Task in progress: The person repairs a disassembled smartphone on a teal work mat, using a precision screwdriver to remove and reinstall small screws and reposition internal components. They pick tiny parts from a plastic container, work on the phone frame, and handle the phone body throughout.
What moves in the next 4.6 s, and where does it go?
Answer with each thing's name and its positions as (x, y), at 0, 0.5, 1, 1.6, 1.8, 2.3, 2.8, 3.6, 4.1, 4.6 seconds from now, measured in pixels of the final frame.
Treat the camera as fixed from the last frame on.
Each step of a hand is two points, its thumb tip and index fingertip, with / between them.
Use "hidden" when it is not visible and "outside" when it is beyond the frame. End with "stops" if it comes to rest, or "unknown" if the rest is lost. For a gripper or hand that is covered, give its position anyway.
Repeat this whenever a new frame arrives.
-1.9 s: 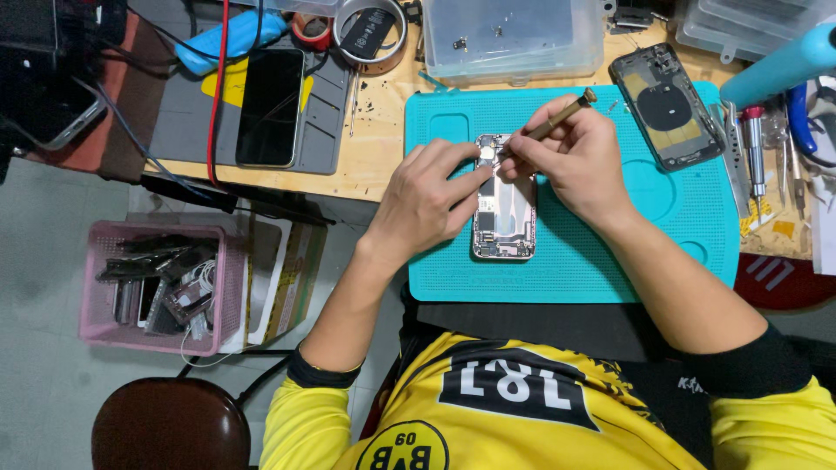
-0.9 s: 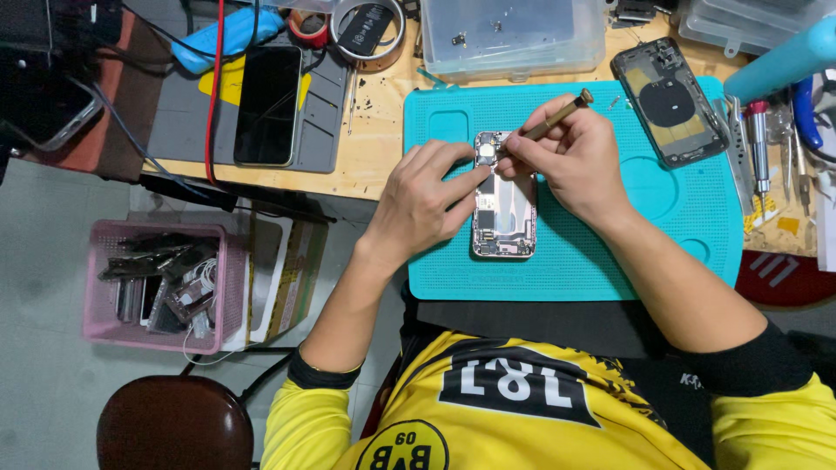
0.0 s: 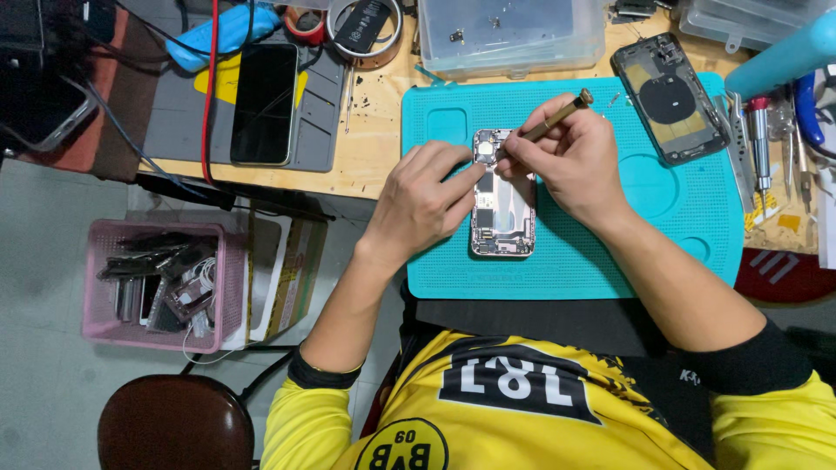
brass precision screwdriver: (547, 123) (547, 124) (546, 124) (542, 126) (545, 124) (547, 125) (548, 125) (567, 116) (539, 117) (566, 107)
left hand: (471, 188)/(479, 168) (473, 189)/(483, 167) (474, 192)/(483, 167) (473, 192)/(481, 169) (473, 191)/(481, 168) (477, 186)/(484, 165) (478, 187)/(486, 165) (466, 179)/(471, 157) (478, 160)/(479, 132) (493, 147)/(484, 115)
right hand: (514, 139)/(529, 127) (517, 139)/(531, 129) (515, 140)/(529, 130) (506, 143)/(517, 139) (506, 140)/(517, 136) (508, 139)/(519, 134) (511, 137)/(523, 132) (532, 118)/(536, 120) (517, 132)/(525, 116) (531, 119)/(535, 130)

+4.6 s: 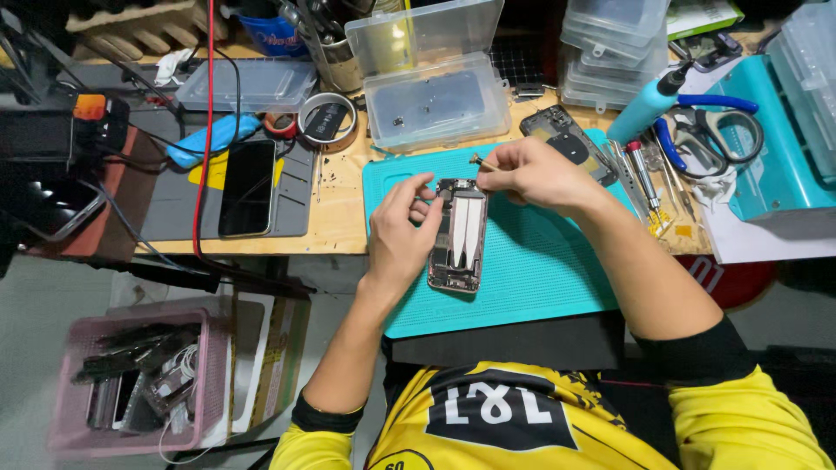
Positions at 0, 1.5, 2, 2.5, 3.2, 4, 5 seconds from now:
opened silver phone frame: (458, 236) (456, 171) (449, 189) (455, 199) (459, 204) (393, 204) (389, 208)
brass precision screwdriver: (489, 164) (523, 175) (513, 185) (516, 178) (518, 180) (524, 105) (399, 105)
left hand: (441, 203)/(431, 179) (463, 183)/(458, 159) (459, 178)/(454, 163) (465, 183)/(460, 166) (468, 185)/(465, 166) (383, 178)/(390, 167) (380, 190)/(369, 168)
right hand: (464, 177)/(470, 185) (493, 185)/(494, 176) (479, 196)/(483, 191) (484, 189)/(485, 181) (485, 179)/(483, 183) (512, 107)/(512, 135) (395, 123)/(390, 103)

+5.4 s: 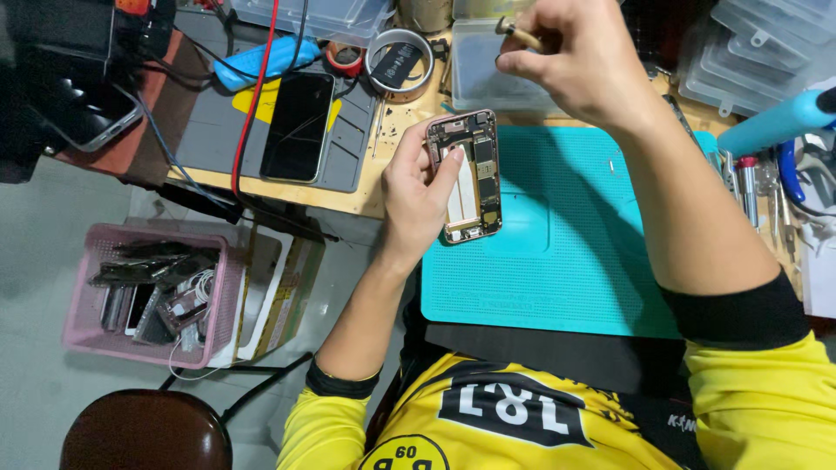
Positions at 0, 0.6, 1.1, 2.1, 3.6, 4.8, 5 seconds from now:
opened silver phone frame: (466, 176) (510, 207) (506, 213) (520, 227) stops
brass precision screwdriver: (525, 37) (577, 157) (648, 69) (592, 49) (654, 103) (568, 52) (577, 49)
left hand: (459, 154)/(450, 120) (507, 171)/(506, 136) (503, 166)/(488, 151) (516, 184)/(499, 165) (538, 167)/(536, 136) (490, 75)/(499, 64) (490, 77)/(509, 68)
right hand: (501, 64)/(521, 48) (555, 176)/(557, 164) (673, 27)/(632, 71) (574, 61)/(583, 51) (641, 112)/(657, 91) (553, 64)/(556, 53) (564, 51)/(567, 40)

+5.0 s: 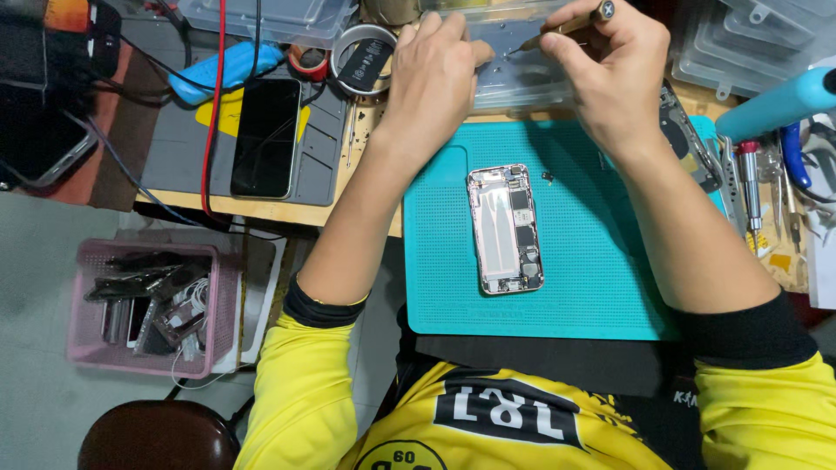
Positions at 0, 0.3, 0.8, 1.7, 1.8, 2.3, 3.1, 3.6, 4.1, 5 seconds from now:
brass precision screwdriver: (559, 31) (567, 28) (568, 28) (648, 99) (648, 100) (684, 108) (703, 133) (703, 140) (696, 143) (551, 138)
left hand: (469, 65)/(488, 55) (468, 58)/(474, 53) (475, 66)/(477, 42) (584, 162)/(582, 144) (581, 162)/(577, 148) (572, 160)/(563, 153) (568, 163)/(567, 143) (566, 162)/(566, 150) (563, 158)/(560, 147) (468, 181)/(460, 152)
right hand: (545, 33)/(547, 22) (555, 31)/(560, 22) (560, 32)/(566, 25) (670, 79)/(642, 98) (668, 82)/(641, 101) (687, 100)/(675, 106) (689, 138)/(718, 111) (690, 143)/(720, 119) (682, 145)/(709, 130) (532, 154)/(551, 88)

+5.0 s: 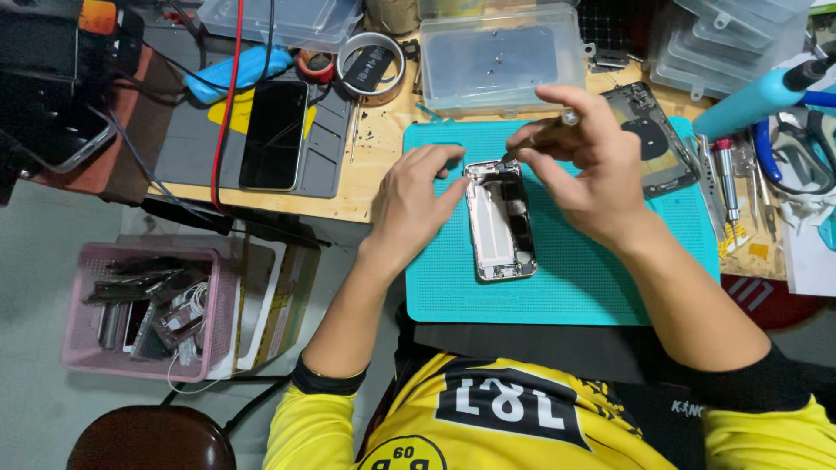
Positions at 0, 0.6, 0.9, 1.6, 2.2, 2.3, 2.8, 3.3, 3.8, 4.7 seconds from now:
brass precision screwdriver: (542, 134) (494, 140) (483, 138) (484, 140) (484, 137) (483, 138) (588, 134) (550, 154) (533, 148) (550, 148)
small black phone component: hidden hidden hidden hidden hidden hidden (536, 170) (515, 166) (493, 162) (505, 163)
left hand: (465, 179)/(458, 151) (470, 190)/(463, 156) (466, 191)/(466, 141) (467, 189)/(465, 137) (469, 191)/(463, 142) (468, 190)/(464, 141) (473, 183)/(458, 161) (472, 185)/(456, 168) (493, 173)/(487, 156) (499, 174)/(501, 151)
right hand: (525, 150)/(540, 88) (492, 155)/(483, 100) (475, 153)/(464, 106) (497, 152)/(478, 104) (490, 148)/(466, 103) (485, 144)/(464, 104) (572, 139)/(580, 125) (536, 167)/(542, 155) (514, 162)/(515, 150) (520, 162)/(519, 153)

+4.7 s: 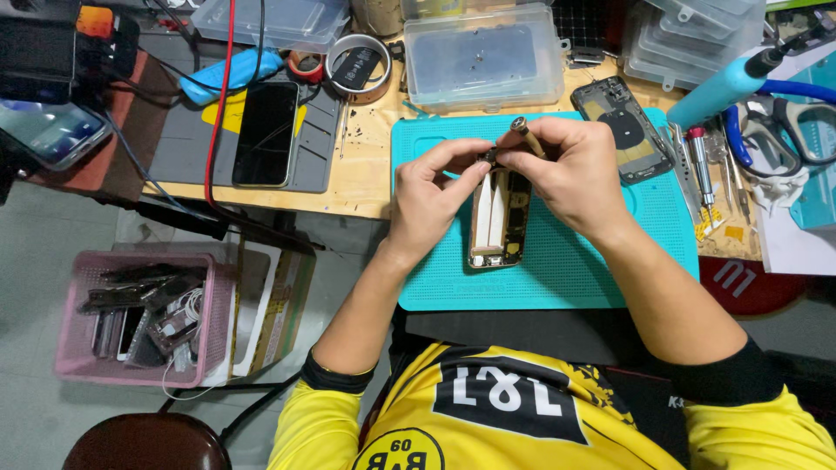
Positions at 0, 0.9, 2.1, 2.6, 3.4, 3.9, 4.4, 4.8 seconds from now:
brass precision screwdriver: (532, 140) (521, 145) (528, 135) (519, 139) (515, 145) (515, 154) (491, 168) (501, 163)
right hand: (504, 154)/(503, 146) (507, 153)/(508, 139) (512, 141)/(515, 134) (499, 151)/(503, 138) (500, 153)/(499, 146) (497, 158)/(497, 142) (485, 167)/(489, 153) (490, 167)/(495, 151)

